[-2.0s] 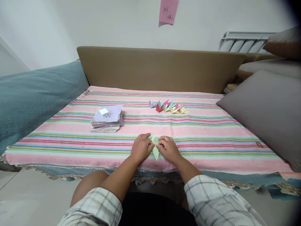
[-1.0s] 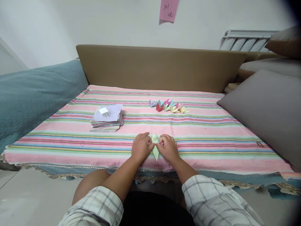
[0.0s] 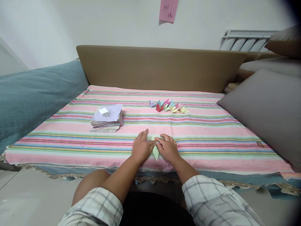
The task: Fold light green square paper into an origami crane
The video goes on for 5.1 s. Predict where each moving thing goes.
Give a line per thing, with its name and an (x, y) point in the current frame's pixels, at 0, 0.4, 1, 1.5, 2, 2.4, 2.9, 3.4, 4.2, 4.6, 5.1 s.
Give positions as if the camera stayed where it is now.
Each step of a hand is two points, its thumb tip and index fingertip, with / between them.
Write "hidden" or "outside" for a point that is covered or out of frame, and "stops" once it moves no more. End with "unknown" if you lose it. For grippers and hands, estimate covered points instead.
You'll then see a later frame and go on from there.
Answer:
light green origami paper: (156, 148) (156, 147) (156, 148) (155, 148) (156, 149) (155, 147) (155, 147) (154, 144) (151, 141) (153, 143) (154, 146)
left hand: (154, 144)/(156, 141) (154, 144)/(156, 139) (154, 145)/(155, 135) (154, 145)/(156, 140) (154, 146)/(157, 141) (153, 150)/(157, 146) (152, 149)/(156, 145) (150, 144)/(152, 140) (151, 139)/(151, 140) (154, 140)/(153, 142) (151, 144)/(152, 143)

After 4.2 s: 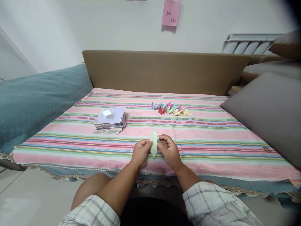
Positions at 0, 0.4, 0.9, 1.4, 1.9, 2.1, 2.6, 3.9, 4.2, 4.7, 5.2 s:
light green origami paper: (154, 144) (156, 146) (157, 149) (158, 151) (158, 151) (158, 150) (157, 144) stops
left hand: (154, 141)/(154, 143) (157, 143)/(156, 144) (154, 147)/(155, 146) (156, 147)/(156, 149) (155, 163)/(158, 149) (157, 159)/(158, 150) (157, 151)/(157, 150) (155, 148)/(153, 152) (155, 148)/(155, 145) (157, 148)/(158, 145) (157, 148)/(159, 144)
right hand: (159, 143)/(159, 138) (158, 143)/(162, 138) (159, 145)/(159, 145) (160, 147)/(158, 146) (162, 150)/(157, 148) (163, 151)/(157, 148) (160, 152)/(158, 149) (160, 146)/(161, 150) (160, 146)/(161, 149) (160, 145)/(161, 150) (159, 146)/(157, 143)

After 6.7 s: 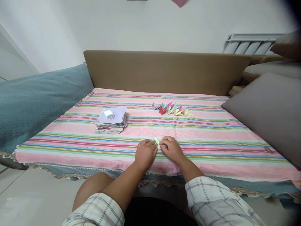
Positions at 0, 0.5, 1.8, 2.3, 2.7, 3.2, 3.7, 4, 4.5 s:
left hand: (157, 148)/(159, 146) (157, 149)/(160, 144) (155, 146)/(157, 140) (156, 144)/(157, 141) (156, 143)/(157, 140) (155, 142)/(156, 138) (156, 150)/(154, 143) (155, 148)/(155, 143) (153, 148)/(154, 145)
right hand: (161, 145)/(159, 145) (161, 146)/(159, 145) (161, 147)/(159, 144) (161, 147)/(159, 145) (161, 147)/(159, 145) (161, 147)/(159, 143) stops

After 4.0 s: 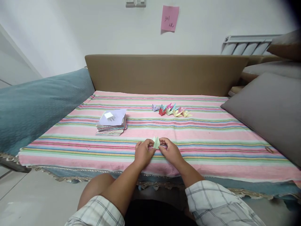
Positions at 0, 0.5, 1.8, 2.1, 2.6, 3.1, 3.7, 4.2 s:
left hand: (155, 149)/(154, 145) (153, 149)/(154, 146) (156, 145)/(151, 141) (156, 144)/(150, 139) (157, 145)/(154, 140) (158, 146)/(155, 142) stops

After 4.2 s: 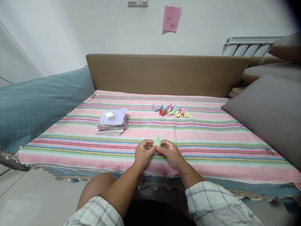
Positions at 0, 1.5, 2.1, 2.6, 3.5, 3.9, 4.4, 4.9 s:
light green origami paper: (157, 142) (158, 143) (158, 145) (159, 148) (158, 149) stops
left hand: (158, 146)/(155, 143) (160, 148)/(158, 148) (162, 150)/(160, 150) (163, 151)/(159, 155) (160, 148)/(158, 150) (160, 149)/(156, 153) (161, 150)/(158, 153) (161, 149)/(160, 149)

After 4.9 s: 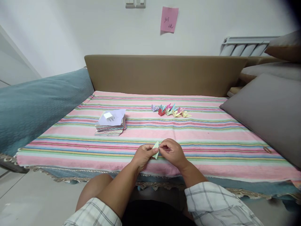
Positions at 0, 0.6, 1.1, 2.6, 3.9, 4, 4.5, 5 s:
left hand: (159, 149)/(159, 150) (158, 147)/(157, 147) (156, 144)/(157, 141) (155, 143)/(158, 144) (155, 144)/(153, 146) (156, 144)/(154, 149) (155, 143)/(154, 146) (153, 142)/(152, 146)
right hand: (160, 148)/(159, 149) (158, 149)/(157, 148) (155, 150)/(156, 146) (150, 152)/(156, 159) (152, 151)/(154, 156) (151, 152)/(152, 157) (153, 148)/(152, 155) (150, 155)/(150, 156)

